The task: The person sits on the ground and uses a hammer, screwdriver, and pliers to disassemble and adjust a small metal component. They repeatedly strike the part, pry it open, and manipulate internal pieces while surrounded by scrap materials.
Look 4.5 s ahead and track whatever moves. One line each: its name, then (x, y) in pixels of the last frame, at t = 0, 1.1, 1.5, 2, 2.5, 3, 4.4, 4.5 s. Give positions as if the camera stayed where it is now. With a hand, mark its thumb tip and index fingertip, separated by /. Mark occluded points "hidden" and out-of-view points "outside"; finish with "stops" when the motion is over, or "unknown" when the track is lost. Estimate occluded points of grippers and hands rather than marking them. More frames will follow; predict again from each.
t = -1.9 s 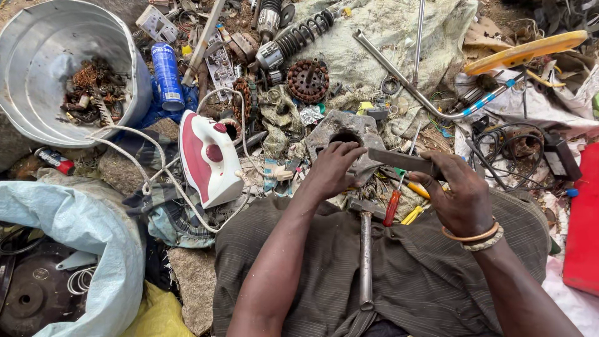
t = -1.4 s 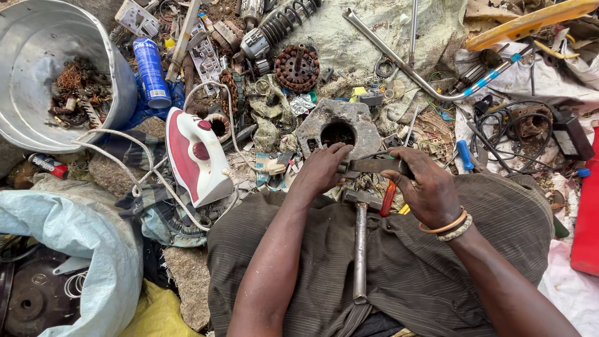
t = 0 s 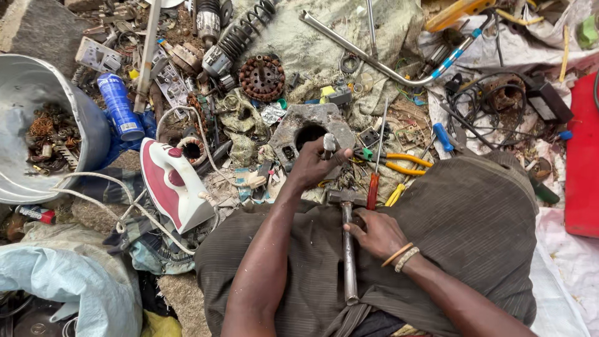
steel-handled hammer: (348, 236) (464, 219) (372, 197) (369, 187) (381, 230) (366, 229) (371, 230) (381, 225)
flat steel chisel: (328, 147) (332, 161) (323, 169) (303, 157) (289, 154) (253, 136) (318, 150) (318, 149)
left hand: (349, 154)/(339, 156) (348, 164)/(342, 150) (342, 165)/(344, 153) (340, 158)/(336, 138) (306, 142)/(318, 131) (267, 130)/(271, 147) (337, 149)/(331, 157) (335, 149)/(333, 158)
right hand: (342, 227)/(354, 216) (432, 249)/(469, 200) (379, 213)/(382, 168) (375, 205)/(372, 198) (371, 226)/(368, 230) (358, 237)/(371, 229) (355, 225)/(361, 202) (369, 229)/(378, 196)

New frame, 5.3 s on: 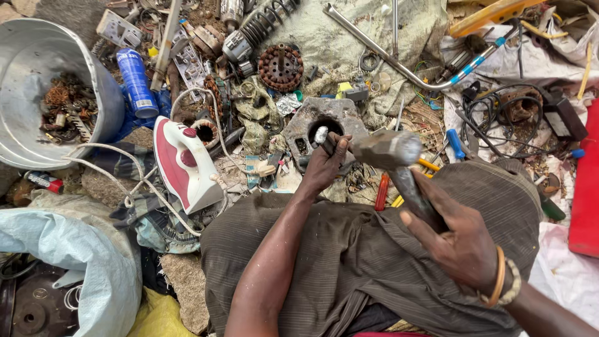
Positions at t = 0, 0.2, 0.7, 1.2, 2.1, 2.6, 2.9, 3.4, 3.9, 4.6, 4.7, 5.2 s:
steel-handled hammer: (412, 192) (400, 216) (435, 184) (397, 186) (368, 238) stops
flat steel chisel: (325, 141) (320, 135) (331, 139) (320, 132) (249, 156) stops
small grey metal component: hidden hidden hidden hidden (331, 155) (329, 145) (327, 138) (329, 147) (319, 146) (213, 129) (195, 134) (253, 130)
wire with green connector: (374, 155) (374, 155) (374, 155) (374, 155) (374, 155) hidden hidden hidden (356, 134) (185, 56) (144, 67) (294, 89)
left hand: (345, 141)/(348, 149) (341, 134)/(344, 145) (351, 142)/(345, 149) (338, 135)/(347, 144) (335, 170)/(329, 142) (343, 161)/(328, 128) (342, 144)/(326, 123) (334, 133)/(333, 135) (314, 120)/(313, 122) (177, 125)/(190, 100) (159, 130)/(171, 100) (231, 105)/(249, 104)
right hand: (404, 220)/(414, 168) (388, 225)/(397, 191) (421, 212)/(450, 165) (389, 203)/(400, 167) (346, 168)/(342, 155) (350, 158)/(351, 152) (348, 164)/(353, 151) (353, 156)/(353, 144) (372, 145)/(377, 126) (395, 170)/(396, 162) (393, 169)/(396, 161) (392, 178)/(396, 171)

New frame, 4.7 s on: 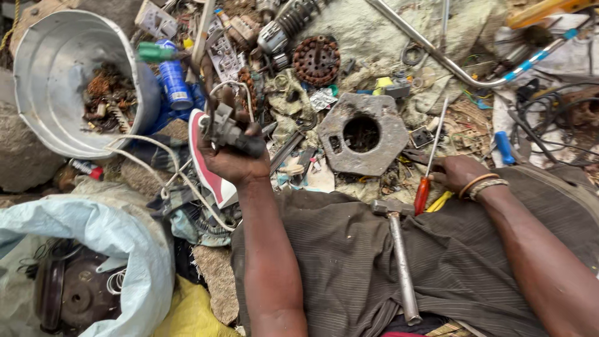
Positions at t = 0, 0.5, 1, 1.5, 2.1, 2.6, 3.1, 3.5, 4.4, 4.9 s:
small grey metal component: (232, 133) (290, 131) (287, 141) (324, 148) (351, 146) (370, 153) (366, 154) (361, 154) (345, 150) (345, 147)
wire with green connector: (192, 67) (339, 92) (333, 101) (367, 123) (397, 135) (393, 118) (399, 128) (363, 117) (323, 140) (328, 139)
blue-handled pliers: hidden hidden hidden hidden outside (575, 211) (531, 207) (476, 198) (416, 153) (402, 147)
left hand: (199, 129)/(212, 99) (270, 106)/(286, 104) (291, 117)/(292, 123) (323, 125)/(328, 132) (364, 155)/(357, 126) (377, 154)/(367, 139) (379, 151)/(380, 136) (376, 134)/(372, 137) (334, 147)/(333, 146) (341, 148)/(339, 149)
right hand: (429, 177)/(432, 168) (427, 185)/(431, 179) (503, 146)/(503, 145) (580, 183)/(590, 184) (594, 196)/outside outside (545, 222)/(519, 176) (457, 232)/(461, 193) (437, 175)/(423, 137) (423, 168)/(401, 131)

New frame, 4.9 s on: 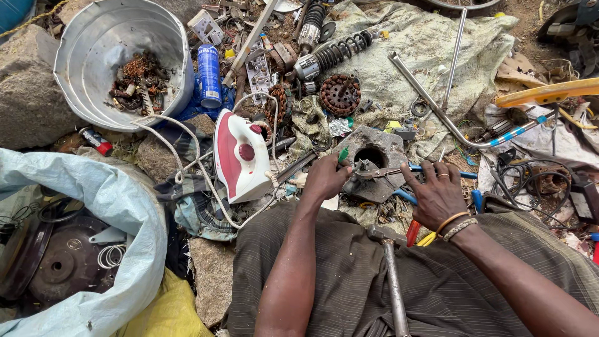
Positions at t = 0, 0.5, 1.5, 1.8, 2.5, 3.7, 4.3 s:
small grey metal component: (354, 171) (345, 157) (376, 173) (366, 174) hidden hidden (318, 172)
wire with green connector: (343, 158) (355, 133) (425, 159) (390, 151) (372, 164) outside hidden
blue-handled pliers: (402, 180) (392, 182) (402, 193) (392, 199) (439, 214) (415, 207) (467, 194)
left hand: (350, 171)/(348, 173) (356, 151)/(344, 143) (385, 173)/(378, 150) (375, 174)/(366, 152) (367, 194)/(359, 173) outside (318, 192)/(318, 184)
right hand: (418, 201)/(404, 165) (408, 207)/(410, 174) (399, 212)/(417, 190) (390, 224)/(399, 216) (430, 213)/(420, 216) (433, 189)/(410, 194) (501, 200)/(447, 193)

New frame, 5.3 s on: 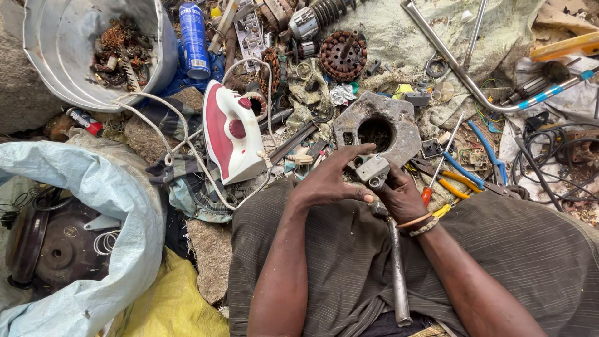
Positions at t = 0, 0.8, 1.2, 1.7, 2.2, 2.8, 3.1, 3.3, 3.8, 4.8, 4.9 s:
small grey metal component: (373, 169) (383, 167) (335, 171) (316, 161) (312, 158) (308, 163) (307, 164) (307, 172) (308, 184) (323, 166) (328, 165)
long red-handled screwdriver: (440, 167) (440, 167) (440, 167) (443, 175) (422, 233) (379, 250) (380, 245) (392, 251) (394, 261) (412, 225) (407, 228)
left hand: (373, 204)/(372, 147) (383, 178)/(366, 138) (331, 155)/(331, 151) (305, 139)/(307, 141) (296, 135)/(300, 141) (294, 142)/(293, 146) (296, 144)/(294, 150) (297, 151)/(293, 153) (296, 166)/(296, 172) (310, 146)/(313, 152) (318, 147)/(319, 151)
right hand: (373, 181)/(372, 158) (377, 174)/(385, 153) (375, 179)/(382, 165) (435, 194)/(447, 176) (440, 273)/(444, 245) (402, 289)/(405, 260) (401, 278)/(404, 252) (422, 291)/(425, 260) (422, 277)/(419, 280) (446, 243)/(436, 225) (430, 236)/(423, 237)

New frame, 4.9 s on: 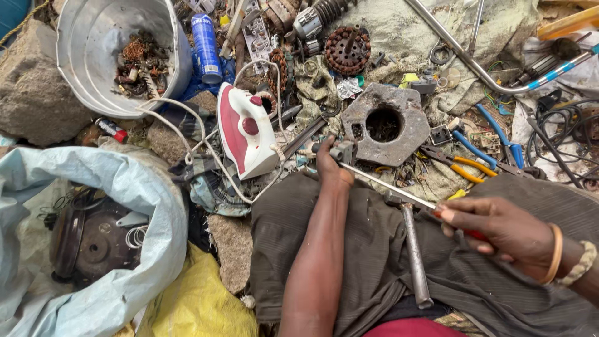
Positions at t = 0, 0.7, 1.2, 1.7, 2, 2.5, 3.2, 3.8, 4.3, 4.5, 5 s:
small grey metal component: (341, 152) (337, 137) (342, 127) (348, 128) (345, 124) (343, 125) (343, 125) (344, 125) (348, 126) (342, 130) (359, 129)
long red-handled screwdriver: (421, 202) (419, 170) (424, 160) (436, 149) (439, 101) (424, 87) (428, 90) (440, 88) (367, 122) (360, 131) (367, 124)
left hand: (330, 135)/(331, 138) (323, 121)/(328, 124) (326, 118)/(330, 119) (328, 121)/(336, 119) (325, 116)/(336, 118) (322, 117)/(337, 117) (325, 117)/(339, 117) (326, 116)/(340, 118) (333, 114)/(341, 121) (340, 114)/(340, 124) (358, 112)/(352, 122)
right hand: (445, 209)/(438, 212) (446, 190)/(441, 173) (461, 187)/(449, 163) (474, 140)/(485, 105) (463, 74)/(465, 55) (375, 108)/(391, 83) (376, 107)/(392, 80) (389, 102)/(408, 74) (366, 127)/(367, 121) (357, 135)/(361, 128) (368, 135)/(374, 128)

